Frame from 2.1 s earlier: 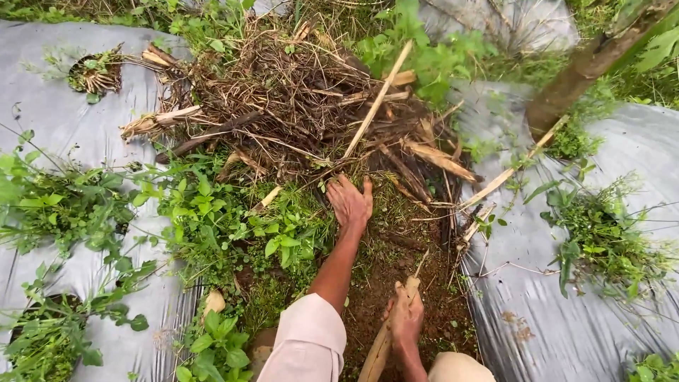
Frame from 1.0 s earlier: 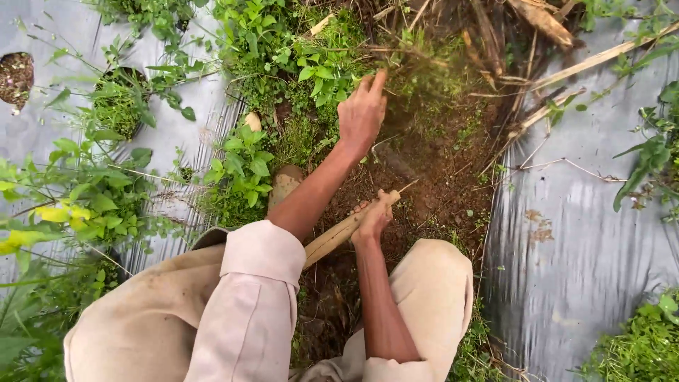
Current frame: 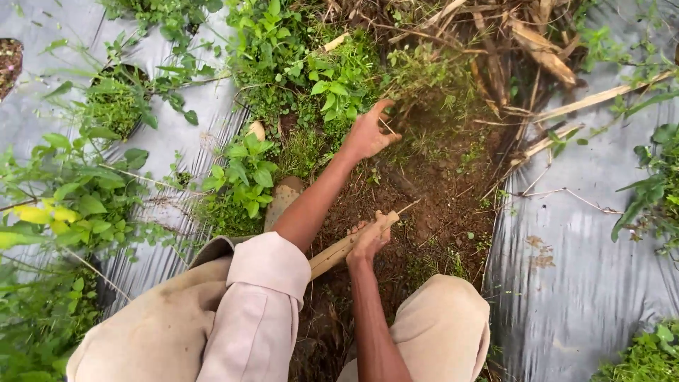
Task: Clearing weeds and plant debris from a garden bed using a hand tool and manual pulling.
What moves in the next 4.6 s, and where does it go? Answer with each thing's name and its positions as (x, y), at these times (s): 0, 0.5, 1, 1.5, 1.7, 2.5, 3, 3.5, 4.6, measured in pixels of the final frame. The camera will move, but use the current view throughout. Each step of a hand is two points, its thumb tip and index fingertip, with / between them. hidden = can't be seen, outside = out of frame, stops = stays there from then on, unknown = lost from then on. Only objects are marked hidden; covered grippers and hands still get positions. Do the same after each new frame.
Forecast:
wooden-handled sickle: (367, 233) (360, 274) (374, 309) (350, 309) (347, 314) (335, 297) (302, 289) (297, 279) (341, 278)
rotten woody stump piece with weeds: hidden hidden (336, 270) (335, 255) (312, 232) (306, 205) (285, 212) (310, 203) (333, 206)
left hand: (403, 138)/(394, 105) (317, 174)/(316, 159) (329, 284)/(330, 253) (320, 259)/(326, 251) (295, 243)/(301, 237) (282, 209)/(287, 205) (273, 225)/(278, 202) (292, 213)/(294, 207) (315, 220)/(319, 201)
right hand: (381, 212)/(375, 221) (371, 253)/(368, 253) (386, 294)/(387, 291) (360, 298)/(361, 296) (357, 302)/(357, 302) (343, 282)/(343, 284) (307, 274)/(307, 274) (301, 266)/(300, 267) (350, 262)/(349, 265)

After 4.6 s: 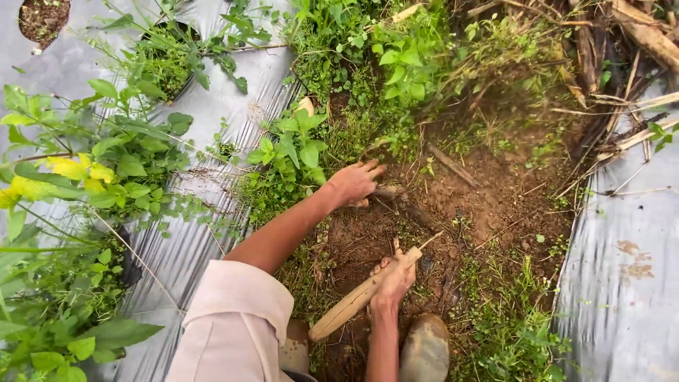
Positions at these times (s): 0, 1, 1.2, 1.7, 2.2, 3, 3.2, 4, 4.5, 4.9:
wooden-handled sickle: (390, 273) (390, 223) (355, 228) (354, 215) (367, 219) (384, 216) (354, 224) (366, 201) (358, 222) (361, 214)
rotten woody stump piece with weeds: (387, 192) (356, 165) (347, 186) (350, 188) (347, 191) (349, 196) (341, 200) (337, 202) stops
left hand: (366, 206)/(371, 186) (341, 199)/(333, 186) (331, 197)/(329, 185) (335, 196)/(334, 178) (331, 199)/(327, 186) (318, 213)/(335, 185) (316, 206)/(332, 189) (316, 200)/(330, 193) (314, 209)/(332, 192) (316, 210)/(336, 195)
right hand: (402, 255)/(400, 259) (394, 209)/(403, 203) (352, 214)/(356, 214) (355, 196)/(358, 196) (366, 202)/(373, 201) (376, 208)/(381, 205) (348, 217)/(351, 215) (366, 183)/(365, 184) (354, 208)/(353, 215) (355, 201)/(354, 209)

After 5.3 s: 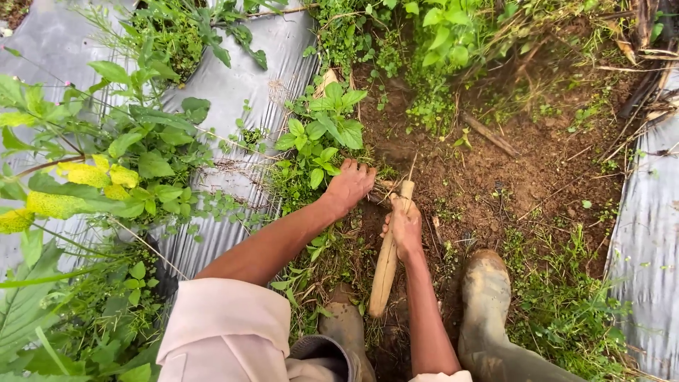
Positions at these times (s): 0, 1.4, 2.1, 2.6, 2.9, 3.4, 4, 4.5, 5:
wooden-handled sickle: (399, 212) (388, 184) (398, 165) (409, 160) (391, 184) (391, 185) (392, 183) (399, 179) (384, 196)
rotten woody stump piece with weeds: (383, 190) (361, 186) stops
left hand: (351, 190)/(371, 173) (334, 160)/(345, 134) (324, 166)/(317, 149) (332, 166)/(326, 155) (333, 177)/(331, 159) (333, 188)/(334, 168) (338, 195)/(339, 174) (346, 200)/(332, 168) (342, 196)/(332, 178)
right hand: (394, 198)/(391, 206) (388, 167)/(384, 173) (391, 149)/(391, 156) (399, 145)/(398, 150) (380, 178)/(380, 183) (381, 179)/(380, 179) (383, 169)/(381, 172) (395, 166)/(392, 166) (374, 185)/(373, 188)

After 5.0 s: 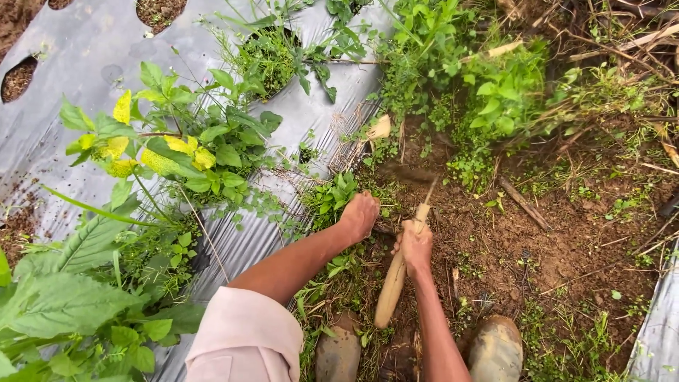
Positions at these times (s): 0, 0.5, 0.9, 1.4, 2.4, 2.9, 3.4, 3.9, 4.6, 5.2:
wooden-handled sickle: (411, 236) (394, 255) (385, 247) (353, 258) (431, 253) (514, 236) outside outside outside (586, 183)
rotten woody stump piece with weeds: (386, 228) (387, 197) (371, 174) (381, 206) (481, 181) (571, 159) outside outside outside outside
left hand: (370, 229)/(364, 211) (370, 213)/(362, 188) (356, 194)/(347, 184) (364, 219)/(357, 190) (448, 204)/(437, 147) (532, 188)/(512, 142) outside/(636, 52) outside/(662, 64) outside (547, 104)/(537, 102)
right hand: (404, 223)/(402, 225) (389, 242)/(386, 246) (396, 224)/(390, 231) (354, 237)/(351, 243) (436, 233)/(433, 242) (515, 219)/(512, 228) outside outside outside (587, 167)/(580, 171)

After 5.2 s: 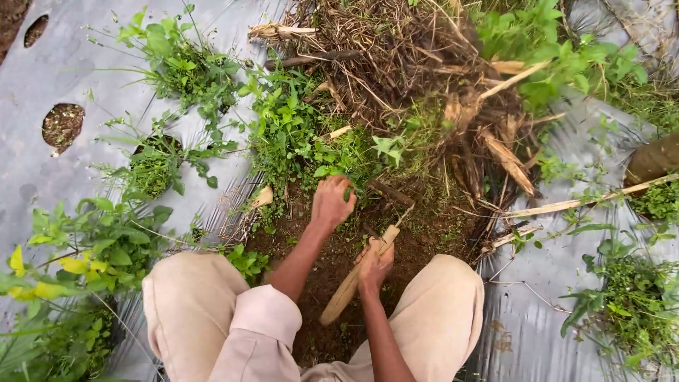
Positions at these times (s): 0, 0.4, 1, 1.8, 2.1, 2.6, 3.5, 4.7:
wooden-handled sickle: (375, 251) (360, 224) (335, 208) (342, 217) (341, 227) (337, 210) (348, 225) (350, 230)
left hand: (353, 191)/(351, 187) (350, 184)/(357, 146) (334, 182)/(329, 187) (333, 183)/(324, 189) (332, 182)/(321, 189) (328, 188)/(322, 195) (329, 192)/(325, 201) (339, 192)/(345, 180)
right hand: (374, 240)/(373, 242) (358, 214)/(360, 214) (334, 204)/(338, 201) (339, 211)/(343, 209) (338, 222)/(344, 221) (333, 209)/(335, 204) (346, 220)/(354, 215) (347, 225)/(351, 223)

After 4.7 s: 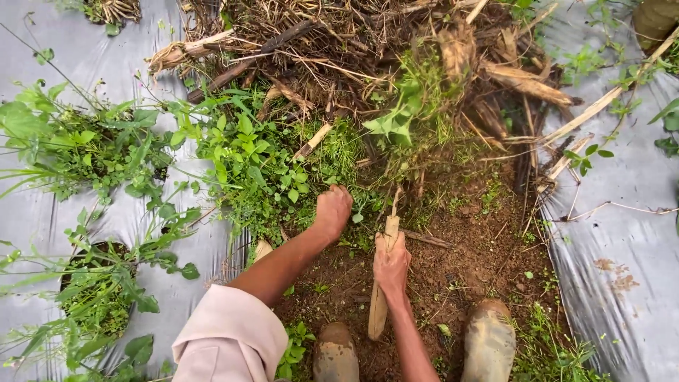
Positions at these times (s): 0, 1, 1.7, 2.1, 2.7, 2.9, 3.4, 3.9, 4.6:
wooden-handled sickle: (388, 246) (368, 238) (353, 248) (352, 249) (367, 248) (341, 262) (352, 263) (359, 257) (343, 240)
left hand: (342, 209)/(341, 192) (332, 202)/(330, 217) (324, 214)/(327, 204) (323, 216)/(325, 202) (326, 227)/(322, 211) (325, 209)/(325, 227) (324, 218)/(319, 207) (320, 225)/(316, 210) (312, 235)/(301, 200)
right hand: (382, 241)/(384, 237) (369, 225)/(369, 222) (351, 240)/(352, 237) (348, 247)/(360, 239) (368, 236)/(367, 233) (343, 250)/(342, 250) (353, 248)/(350, 249) (362, 243)/(358, 242) (346, 227)/(340, 227)

